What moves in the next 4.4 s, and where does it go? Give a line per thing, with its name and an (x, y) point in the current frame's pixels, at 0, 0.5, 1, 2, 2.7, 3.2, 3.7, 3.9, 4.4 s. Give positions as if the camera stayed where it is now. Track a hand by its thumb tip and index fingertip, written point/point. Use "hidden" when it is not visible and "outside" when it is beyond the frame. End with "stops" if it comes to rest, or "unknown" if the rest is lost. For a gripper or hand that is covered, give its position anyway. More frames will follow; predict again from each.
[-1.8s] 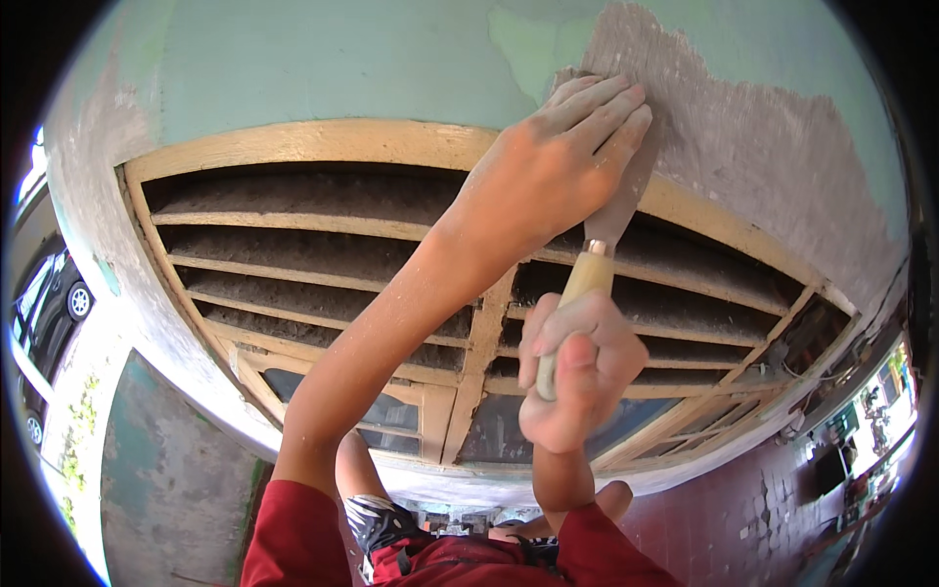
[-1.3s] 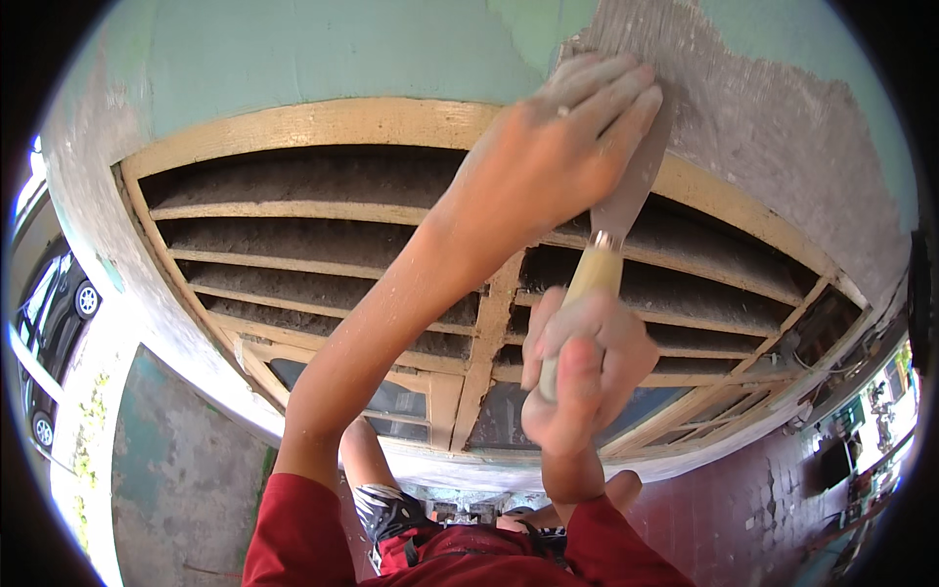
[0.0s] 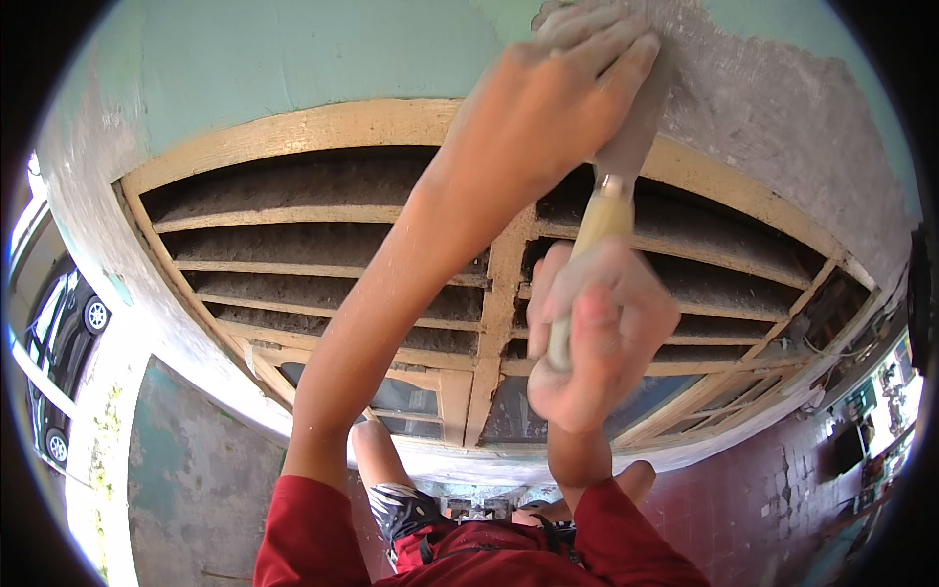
metal paint scraper with cream handle: (616, 173) (607, 186) (628, 147) (593, 177) (578, 200) (585, 178) (591, 172) (580, 196) (590, 160)
left hand: (606, 95)/(639, 51) (608, 95)/(638, 51) (618, 78)/(648, 27) (588, 101)/(627, 45) (575, 109)/(609, 59) (580, 97)/(619, 46) (584, 91)/(632, 39) (580, 101)/(627, 49) (581, 81)/(619, 29)
right hand: (577, 306)/(553, 326) (580, 306)/(552, 324) (602, 275)/(562, 294) (559, 297)/(533, 316) (514, 305)/(522, 320) (525, 283)/(531, 314) (533, 272)/(539, 308) (521, 292)/(531, 321) (514, 270)/(533, 298)

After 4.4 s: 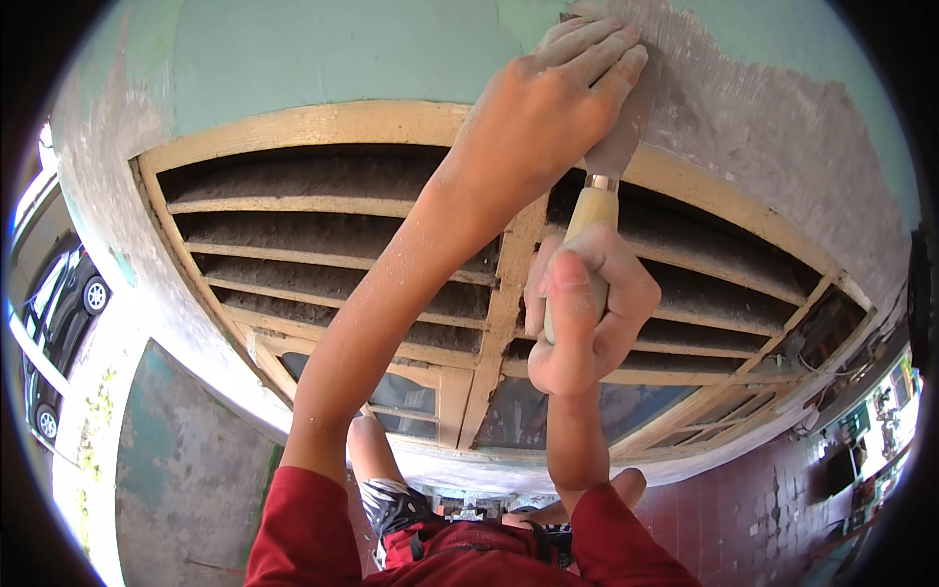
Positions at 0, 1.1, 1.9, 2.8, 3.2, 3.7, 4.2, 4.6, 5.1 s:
metal paint scraper with cream handle: (603, 172) (606, 222) (617, 247) (603, 245) (603, 242) (598, 240) (609, 208) (586, 218) (585, 210)
left hand: (598, 100)/(636, 55) (606, 145)/(626, 90) (615, 157)/(625, 107) (606, 162)/(638, 109) (604, 155)/(641, 105) (603, 155)/(639, 106) (599, 129)/(624, 75) (590, 133)/(614, 84) (586, 123)/(611, 74)
right hand: (531, 266)/(546, 294) (561, 317)/(567, 343) (601, 353)/(583, 365) (557, 352)/(556, 360) (572, 331)/(559, 347) (562, 337)/(552, 349) (562, 326)/(560, 342) (547, 324)/(546, 342) (547, 320)/(542, 333)

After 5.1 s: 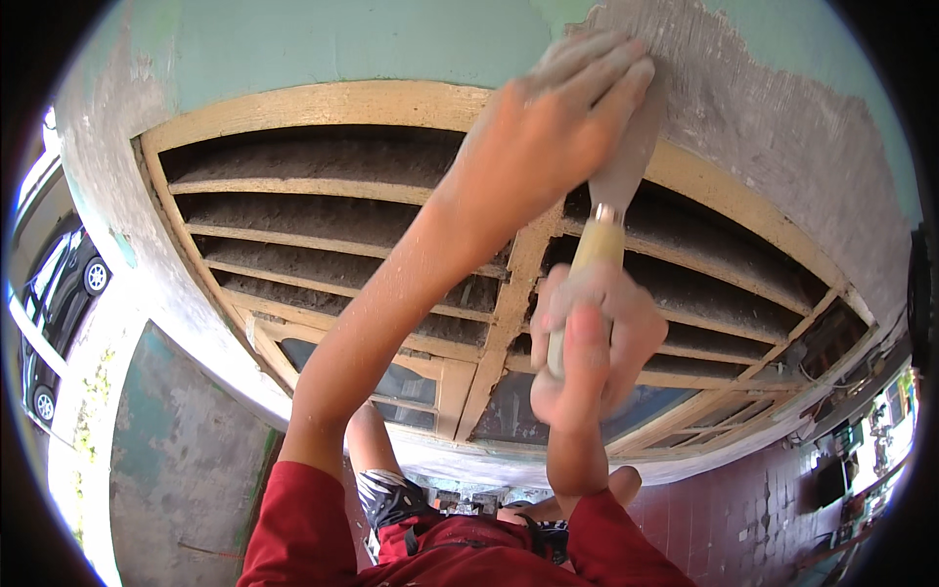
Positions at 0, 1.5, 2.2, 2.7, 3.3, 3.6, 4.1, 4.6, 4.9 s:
metal paint scraper with cream handle: (609, 203) (611, 187) (546, 410) (605, 403) (626, 264) (608, 266) (607, 251) (605, 233) (604, 267)
left hand: (609, 113)/(639, 65) (609, 104)/(657, 55) (414, 371)/(413, 339) (358, 440)/(346, 416) (459, 435)/(463, 405) (527, 284)/(551, 239) (625, 189)/(649, 127) (628, 167)/(644, 101) (629, 205)/(646, 144)
right hand: (568, 317)/(557, 329) (556, 284)/(556, 318) (537, 471)/(542, 472) (584, 438)/(619, 393) (618, 306)/(645, 239) (596, 304)/(635, 242) (588, 295)/(620, 227) (585, 271)/(622, 198) (591, 306)/(617, 236)

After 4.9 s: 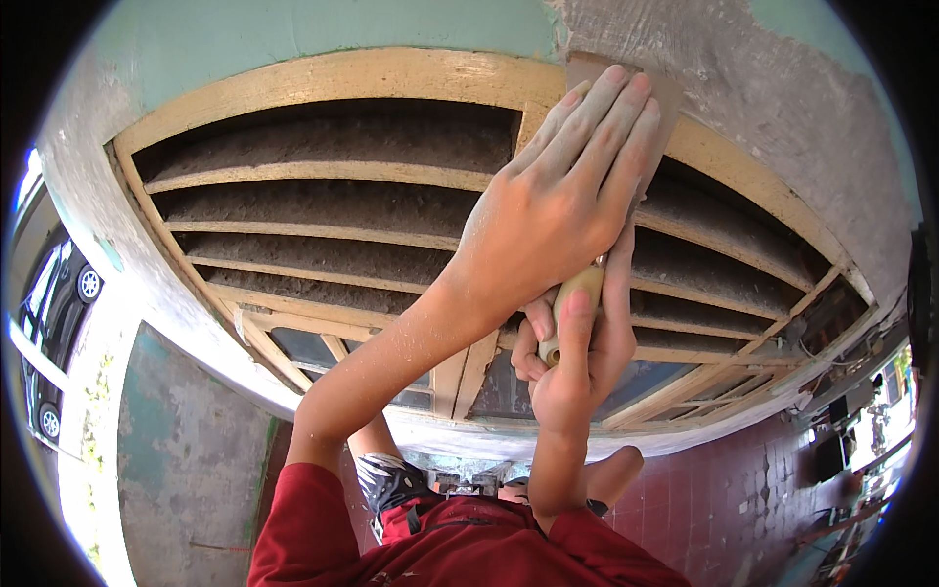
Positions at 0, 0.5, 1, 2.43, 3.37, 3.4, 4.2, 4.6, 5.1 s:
metal paint scraper with cream handle: (599, 245) (600, 237) (601, 242) (603, 234) (602, 243) (601, 248) (605, 210) (610, 195) (604, 207)
left hand: (625, 177)/(643, 110) (618, 162)/(628, 91) (634, 166)/(638, 88) (624, 167)/(635, 80) (620, 166)/(633, 81) (618, 175)/(632, 91) (614, 128)/(626, 50) (587, 59)/(628, 8) (613, 124)/(627, 53)
right hand: (584, 290)/(612, 210) (592, 293)/(624, 201) (599, 301)/(627, 201) (592, 298)/(609, 196) (594, 294)/(617, 195) (593, 301)/(616, 201) (595, 274)/(620, 168) (611, 255)/(627, 148) (604, 268)/(622, 159)

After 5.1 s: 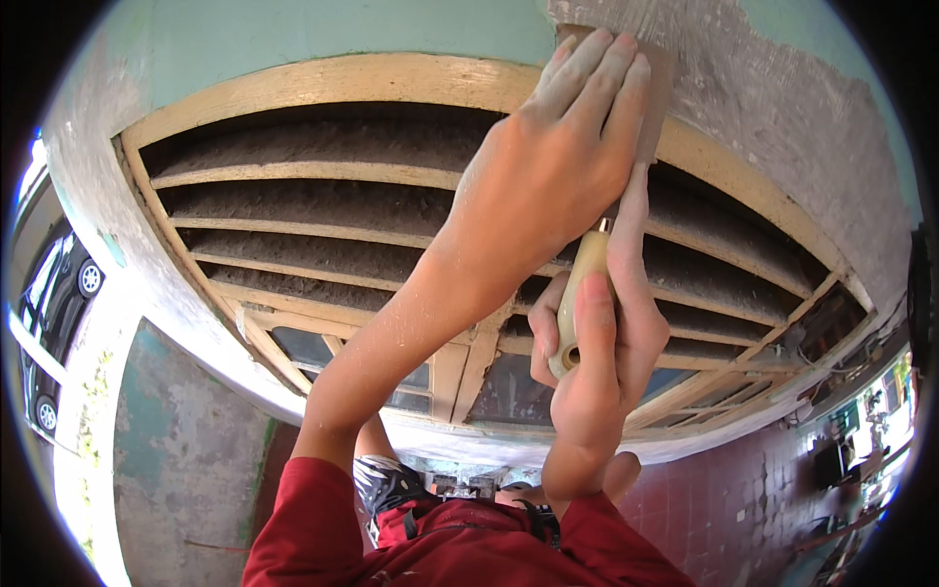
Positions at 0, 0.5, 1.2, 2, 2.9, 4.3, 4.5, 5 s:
metal paint scraper with cream handle: (603, 213) (615, 225) (594, 260) (589, 194) (617, 132) (583, 108) (581, 107) (590, 108)
left hand: (612, 132)/(627, 63) (615, 152)/(647, 75) (581, 185)/(631, 116) (350, 475)/(350, 466) (364, 501)/(361, 498) (366, 425)/(363, 409) stops
right hand: (601, 270)/(621, 166) (615, 282)/(626, 190) (590, 316)/(582, 237) (565, 265)/(546, 254) (584, 202)/(570, 187) (533, 179)/(526, 159) (529, 176)/(523, 159) (541, 168)/(539, 157)

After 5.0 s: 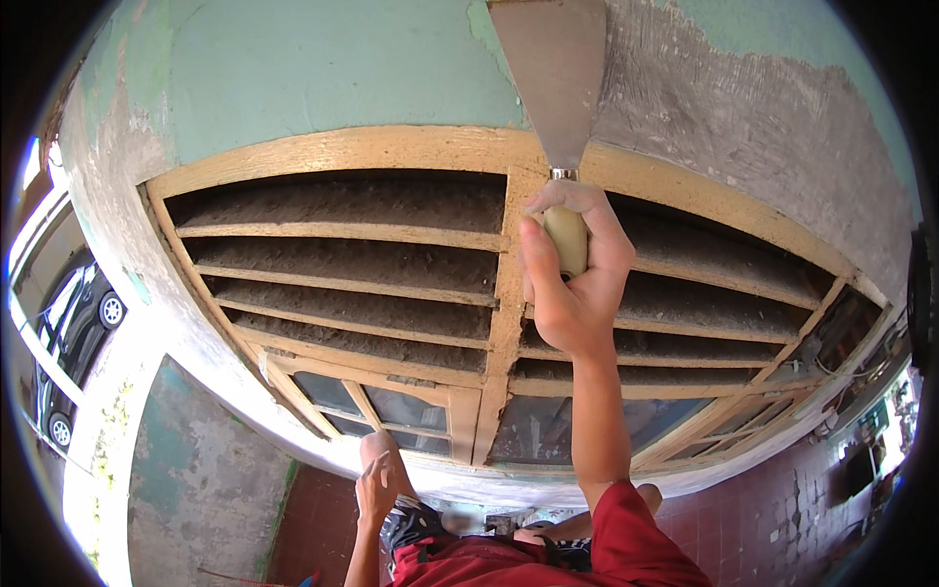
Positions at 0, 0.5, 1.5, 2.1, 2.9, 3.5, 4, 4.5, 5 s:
metal paint scraper with cream handle: (563, 158) (570, 148) (598, 213) (611, 212) (601, 209) (601, 200) (598, 182) (594, 186) (580, 206)
left hand: (390, 469)/(387, 454) (389, 471)/(387, 454) (556, 203)/(589, 132) (598, 135)/(598, 67) (591, 121)/(603, 56) (585, 114)/(602, 55) (587, 103)/(601, 46) (572, 101)/(585, 41) (566, 115)/(583, 57)
right hand: (524, 220)/(519, 211) (533, 207)/(527, 195) (563, 286)/(566, 251) (535, 318)/(548, 335) (514, 317)/(541, 336) (516, 308)/(539, 328) (523, 280)/(537, 308) (516, 302)/(539, 326) (492, 298)/(517, 325)

